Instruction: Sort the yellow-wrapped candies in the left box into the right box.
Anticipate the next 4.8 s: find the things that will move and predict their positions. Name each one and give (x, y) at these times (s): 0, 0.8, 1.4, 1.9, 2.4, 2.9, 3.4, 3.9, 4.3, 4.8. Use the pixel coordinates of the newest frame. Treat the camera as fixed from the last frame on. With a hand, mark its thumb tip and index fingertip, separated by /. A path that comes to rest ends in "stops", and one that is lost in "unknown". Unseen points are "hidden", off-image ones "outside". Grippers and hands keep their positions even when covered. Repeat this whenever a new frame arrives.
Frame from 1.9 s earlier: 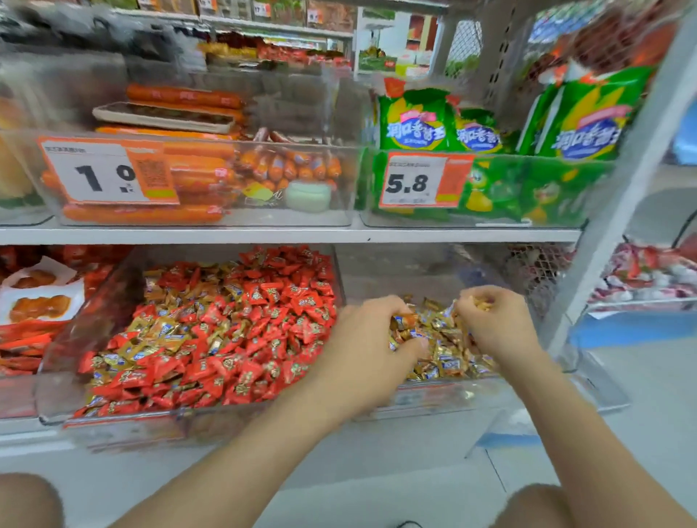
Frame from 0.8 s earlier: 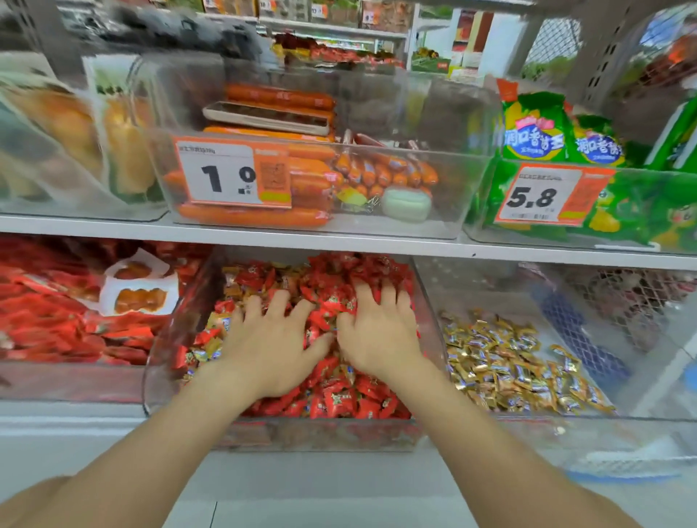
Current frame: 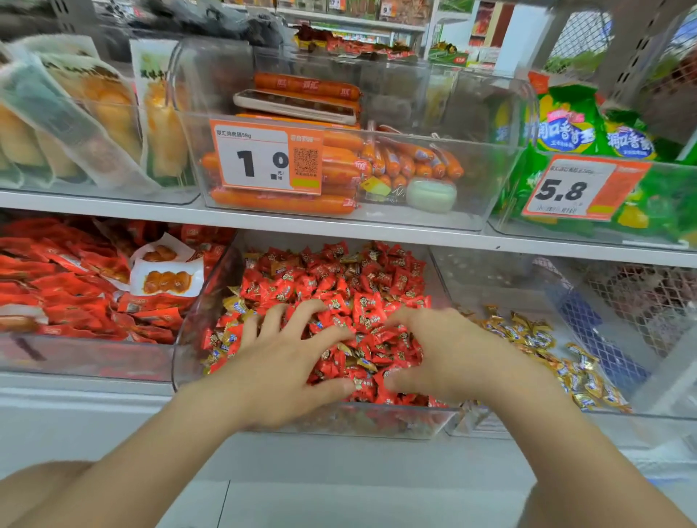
handful of yellow-wrapped candies: hidden hidden (358, 349) (366, 315) (382, 312) (392, 310) (389, 318) (403, 324) (403, 338) (384, 331)
handful of yellow-wrapped candies: hidden hidden hidden (320, 318) hidden hidden hidden hidden (345, 327) (331, 319)
left hand: (353, 382)/(355, 332) (350, 365)/(353, 328) (348, 369)/(335, 338) (331, 320)/(334, 321) (344, 391)/(322, 365) (357, 327)/(331, 332) (360, 365)/(352, 347) (348, 374)/(367, 356) (353, 341)/(329, 340) (339, 325)/(312, 340)
right hand: (390, 384)/(383, 330) (388, 309)/(377, 291) (350, 380)/(337, 336) (367, 316)/(363, 309) (380, 311)/(374, 309) (393, 295)/(399, 308) (395, 305)/(390, 309) (393, 290)/(407, 319) (368, 348)/(379, 360) (363, 336)/(368, 351)

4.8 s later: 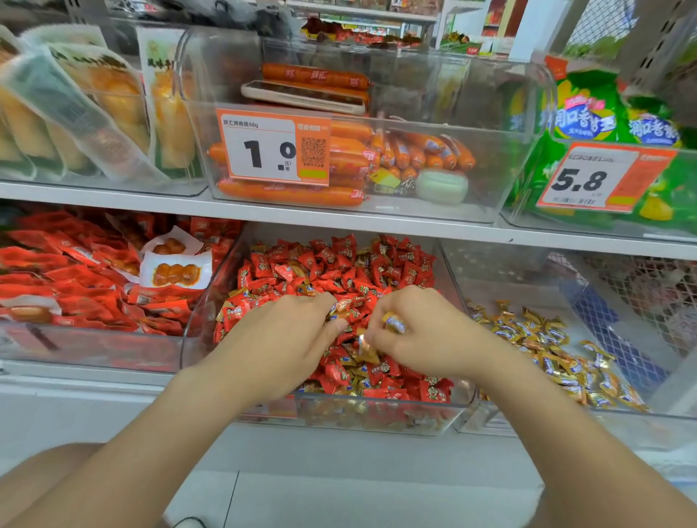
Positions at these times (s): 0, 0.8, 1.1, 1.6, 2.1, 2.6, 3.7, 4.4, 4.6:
handful of yellow-wrapped candies: (392, 324) (577, 333) hidden hidden hidden hidden hidden hidden hidden
handful of yellow-wrapped candies: (339, 312) (558, 333) hidden hidden hidden hidden hidden hidden hidden
handful of yellow-wrapped candies: hidden hidden hidden hidden hidden hidden hidden (416, 319) (426, 339)
left hand: (346, 318)/(319, 333) (561, 340)/(540, 340) (535, 340)/(540, 339) (364, 300)/(335, 295) (358, 326)/(319, 272) (354, 321)/(333, 266) (354, 333)/(333, 326) (346, 362)/(346, 345) (360, 353)/(345, 347)
right hand: (371, 330)/(376, 345) (587, 318)/(575, 320) (573, 317)/(553, 311) (411, 295)/(398, 278) (363, 284)/(375, 260) (368, 290)/(372, 283) (429, 319)/(402, 308) (406, 330)/(406, 331) (425, 343)/(411, 365)

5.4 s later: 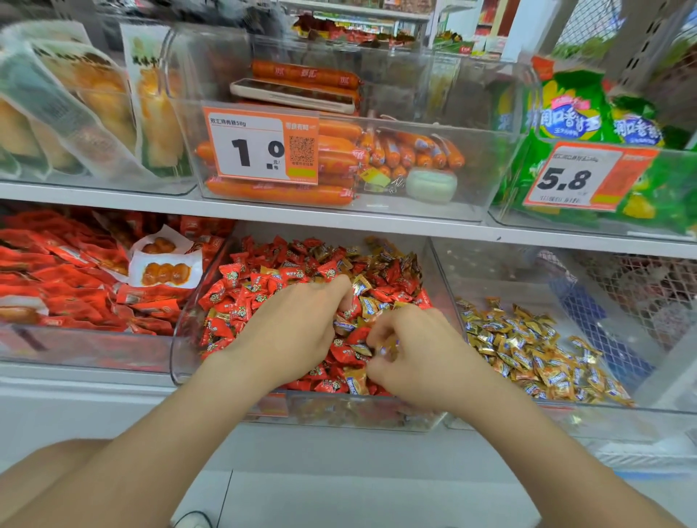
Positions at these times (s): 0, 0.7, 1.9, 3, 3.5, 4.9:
handful of yellow-wrapped candies: (388, 347) hidden (376, 297) (403, 284) hidden (477, 303)
handful of yellow-wrapped candies: hidden hidden (334, 317) (327, 281) (352, 297) (391, 304)
left hand: (325, 315)/(344, 307) (332, 324)/(342, 310) (346, 333)/(333, 307) (346, 265)/(322, 282) (329, 282)/(362, 281) (396, 312)/(397, 300)
right hand: (374, 355)/(374, 354) (354, 369)/(376, 374) (359, 318)/(361, 294) (385, 281)/(378, 281) (388, 304)/(365, 293) (461, 276)/(452, 276)

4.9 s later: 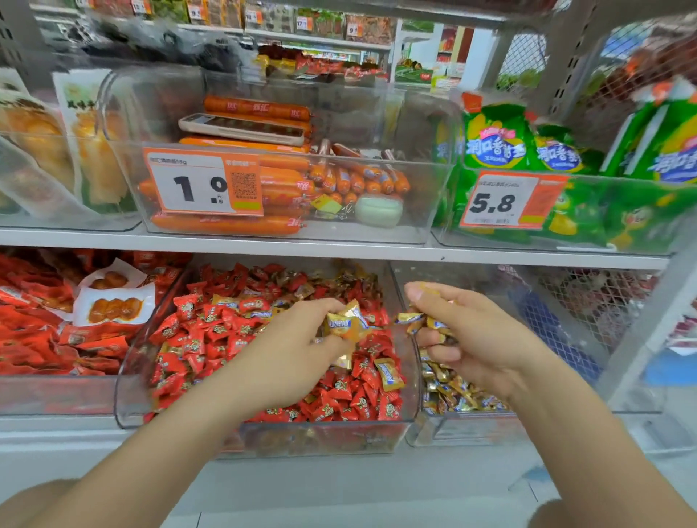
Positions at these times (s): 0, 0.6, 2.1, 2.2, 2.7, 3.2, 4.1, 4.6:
handful of yellow-wrapped candies: (426, 321) (525, 351) hidden hidden hidden hidden hidden hidden
handful of yellow-wrapped candies: (344, 328) (500, 343) hidden hidden hidden hidden hidden hidden
handful of yellow-wrapped candies: hidden hidden (383, 354) (373, 345) (328, 309) (329, 325) (343, 302) (422, 307)
handful of yellow-wrapped candies: hidden hidden hidden hidden hidden hidden (273, 301) (328, 341)
left hand: (348, 336)/(351, 323) (512, 368)/(494, 334) (305, 310)/(315, 315) (290, 302)/(304, 309) (290, 302)/(303, 302) (269, 321)/(287, 307) (282, 292)/(287, 297) (335, 313)/(346, 326)
right hand: (409, 297)/(403, 297) (539, 353)/(511, 339) (389, 361)/(354, 344) (381, 334)/(358, 331) (328, 318)/(312, 301) (326, 352)/(309, 306) (329, 294)/(331, 290) (402, 301)/(398, 288)

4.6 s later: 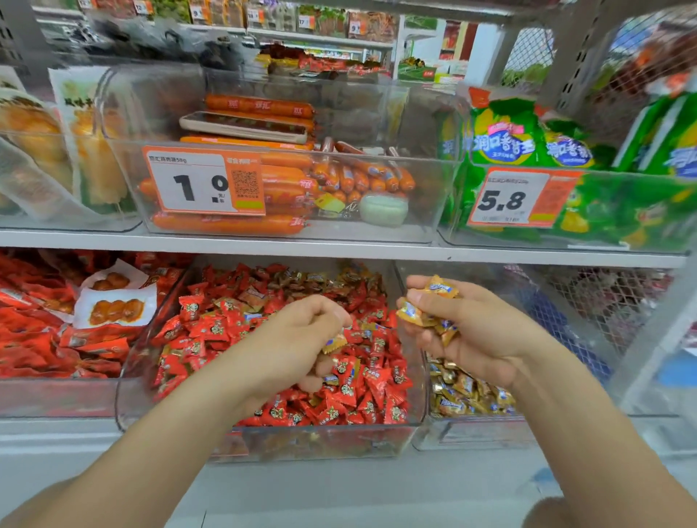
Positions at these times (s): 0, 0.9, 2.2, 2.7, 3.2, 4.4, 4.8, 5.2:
handful of yellow-wrapped candies: hidden hidden (322, 308) (348, 326) (350, 324) (319, 326) (316, 320) (331, 305)
handful of yellow-wrapped candies: hidden hidden hidden (275, 328) (270, 302) (285, 317) (283, 316) (284, 301)
left hand: (340, 314)/(351, 327) (421, 343)/(432, 345) (254, 309)/(273, 314) (285, 347)/(302, 310) (284, 313)/(294, 294) (269, 324)/(302, 301) (275, 320)/(286, 307) (284, 308)/(295, 291)
right hand: (408, 301)/(404, 289) (467, 322)/(450, 318) (316, 306)/(317, 317) (326, 334)/(321, 355) (333, 330)/(339, 349) (300, 346)/(307, 329) (301, 334)/(311, 332) (319, 298)/(326, 310)

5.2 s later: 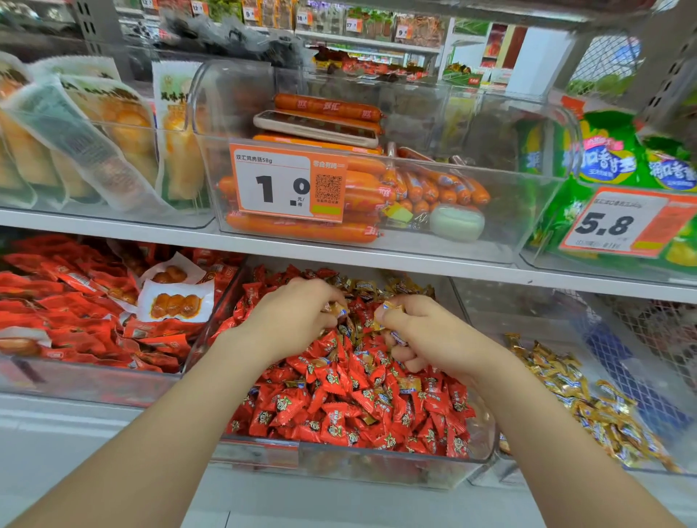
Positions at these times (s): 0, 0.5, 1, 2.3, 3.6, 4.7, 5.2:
handful of yellow-wrapped candies: (389, 319) (514, 353) (614, 386) hidden hidden hidden hidden
handful of yellow-wrapped candies: (335, 309) (384, 328) (588, 357) hidden hidden hidden hidden
handful of yellow-wrapped candies: hidden hidden hidden hidden (386, 389) (400, 352) (414, 345)
handful of yellow-wrapped candies: hidden hidden hidden hidden (350, 394) (364, 382) (373, 377)
left hand: (336, 316)/(347, 300) (397, 325)/(407, 319) (595, 366)/(600, 361) (364, 354)/(359, 323) (352, 385)/(344, 378) (377, 404)/(367, 357) (361, 369)/(364, 369)
right hand: (376, 310)/(383, 324) (497, 335)/(479, 335) (632, 385)/(600, 366) (424, 333)/(405, 348) (396, 392)/(401, 397) (390, 353)/(386, 335) (419, 339)/(402, 344)

